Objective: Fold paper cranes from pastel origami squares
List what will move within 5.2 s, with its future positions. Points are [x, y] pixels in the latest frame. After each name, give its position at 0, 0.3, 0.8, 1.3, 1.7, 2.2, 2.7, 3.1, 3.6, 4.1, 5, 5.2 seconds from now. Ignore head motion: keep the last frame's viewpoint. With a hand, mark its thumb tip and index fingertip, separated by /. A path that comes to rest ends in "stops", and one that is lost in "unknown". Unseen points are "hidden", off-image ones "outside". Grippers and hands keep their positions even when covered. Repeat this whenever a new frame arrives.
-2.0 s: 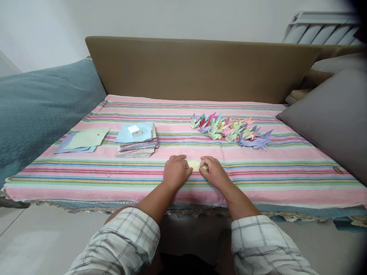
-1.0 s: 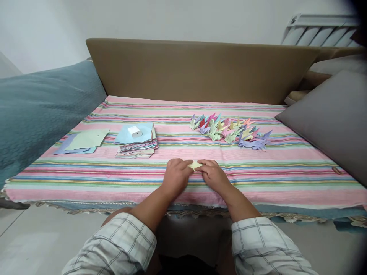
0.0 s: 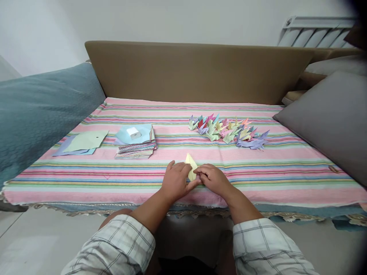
pale yellow folded origami paper: [191, 166] [192, 164] [190, 167] [189, 166] [189, 165] [189, 166] [188, 167] [190, 166] [193, 167] [190, 157] [192, 161] [192, 161]
left hand: [196, 179]/[193, 171] [194, 179]/[194, 176] [187, 173]/[189, 170] [188, 170]/[185, 172] [186, 168]/[185, 171] [185, 169]/[183, 170] [184, 168]/[189, 169] [185, 169]/[191, 167] [190, 172]/[187, 171] [189, 156]/[189, 157] [195, 166]/[192, 167] [195, 166]/[193, 167]
right hand: [202, 174]/[193, 174] [203, 173]/[195, 172] [194, 174]/[193, 172] [194, 170]/[193, 173] [193, 169]/[195, 174] [193, 170]/[195, 173] [193, 169]/[189, 167] [195, 168]/[188, 167] [201, 166]/[193, 164] [202, 161]/[201, 158] [195, 166]/[197, 164] [195, 166]/[196, 166]

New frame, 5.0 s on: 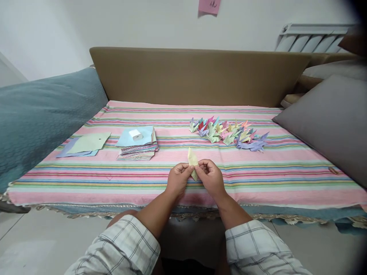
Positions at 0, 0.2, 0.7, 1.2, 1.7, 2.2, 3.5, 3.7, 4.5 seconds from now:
pale yellow folded origami paper: [193, 162] [193, 162] [196, 164] [196, 164] [196, 166] [195, 167] [195, 167] [194, 167] [194, 171]

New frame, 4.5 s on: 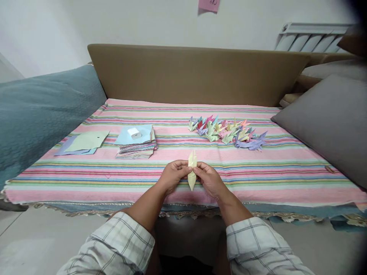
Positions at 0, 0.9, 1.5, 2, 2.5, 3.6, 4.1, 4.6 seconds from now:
left hand: [194, 168]/[192, 165] [193, 166]/[187, 170] [190, 166]/[186, 171] [189, 169]/[185, 164] [189, 170]/[189, 163] [190, 183]/[192, 174] [189, 170]/[191, 174] [189, 172]/[187, 173]
right hand: [195, 167]/[191, 167] [191, 170]/[192, 166] [191, 167]/[194, 164] [193, 169]/[191, 167] [194, 171]/[190, 163] [197, 176]/[192, 174] [193, 176]/[191, 173] [192, 173]/[194, 175]

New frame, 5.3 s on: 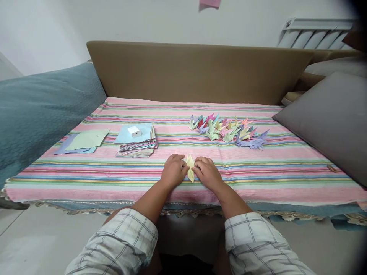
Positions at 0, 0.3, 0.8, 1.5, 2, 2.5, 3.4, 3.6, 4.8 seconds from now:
left hand: [188, 167]/[187, 169] [189, 166]/[187, 168] [188, 164]/[186, 165] [188, 166]/[189, 161] [188, 166]/[186, 158] [188, 167]/[188, 158] [193, 163]/[184, 155] [193, 164]/[183, 158] [192, 164]/[189, 163]
right hand: [193, 168]/[193, 169] [193, 166]/[193, 170] [193, 166]/[193, 168] [192, 165]/[192, 164] [192, 165]/[192, 158] [193, 166]/[192, 160] [192, 164]/[194, 156] [192, 164]/[193, 157] [191, 165]/[189, 163]

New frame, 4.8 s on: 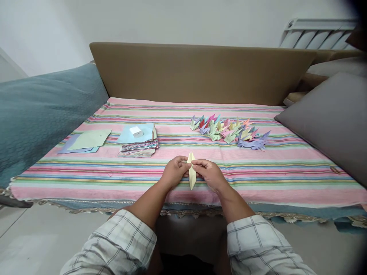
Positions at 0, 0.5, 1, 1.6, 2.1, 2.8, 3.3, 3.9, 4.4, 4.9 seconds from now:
pale yellow folded origami paper: [192, 170] [191, 172] [191, 171] [190, 165] stops
left hand: [193, 164]/[190, 163] [190, 170]/[191, 172] [190, 177]/[193, 176] [190, 173]/[190, 174] [190, 169]/[187, 173] [189, 168]/[185, 169] [190, 168]/[189, 164] [188, 168]/[191, 161] [189, 168]/[187, 159] [188, 168]/[187, 164]
right hand: [192, 165]/[191, 163] [194, 170]/[190, 170] [198, 177]/[192, 174] [192, 172]/[190, 172] [192, 167]/[193, 170] [193, 167]/[195, 166] [193, 167]/[191, 164] [194, 166]/[192, 166] [192, 165]/[191, 164] [191, 164]/[192, 167]

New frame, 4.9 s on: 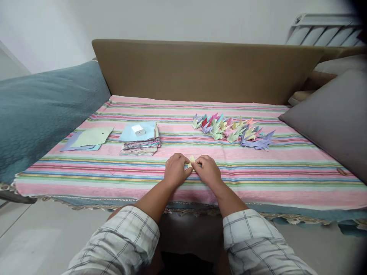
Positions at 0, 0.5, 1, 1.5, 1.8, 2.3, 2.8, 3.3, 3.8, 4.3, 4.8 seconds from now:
left hand: [190, 167]/[189, 163] [190, 168]/[188, 165] [193, 170]/[193, 171] [197, 180]/[197, 172] [197, 180]/[197, 171] [197, 180]/[196, 171] [197, 181]/[196, 171] [197, 181]/[196, 171] [195, 179]/[194, 169] [192, 171]/[191, 164] [196, 166]/[191, 159]
right hand: [193, 163]/[194, 166] [193, 164]/[194, 166] [193, 162]/[194, 163] [193, 161]/[194, 164] [194, 160]/[195, 162] [195, 160]/[193, 159] [196, 161]/[190, 159] [202, 165]/[192, 161] [203, 170]/[194, 168] [196, 167]/[195, 161] [196, 166]/[199, 162]

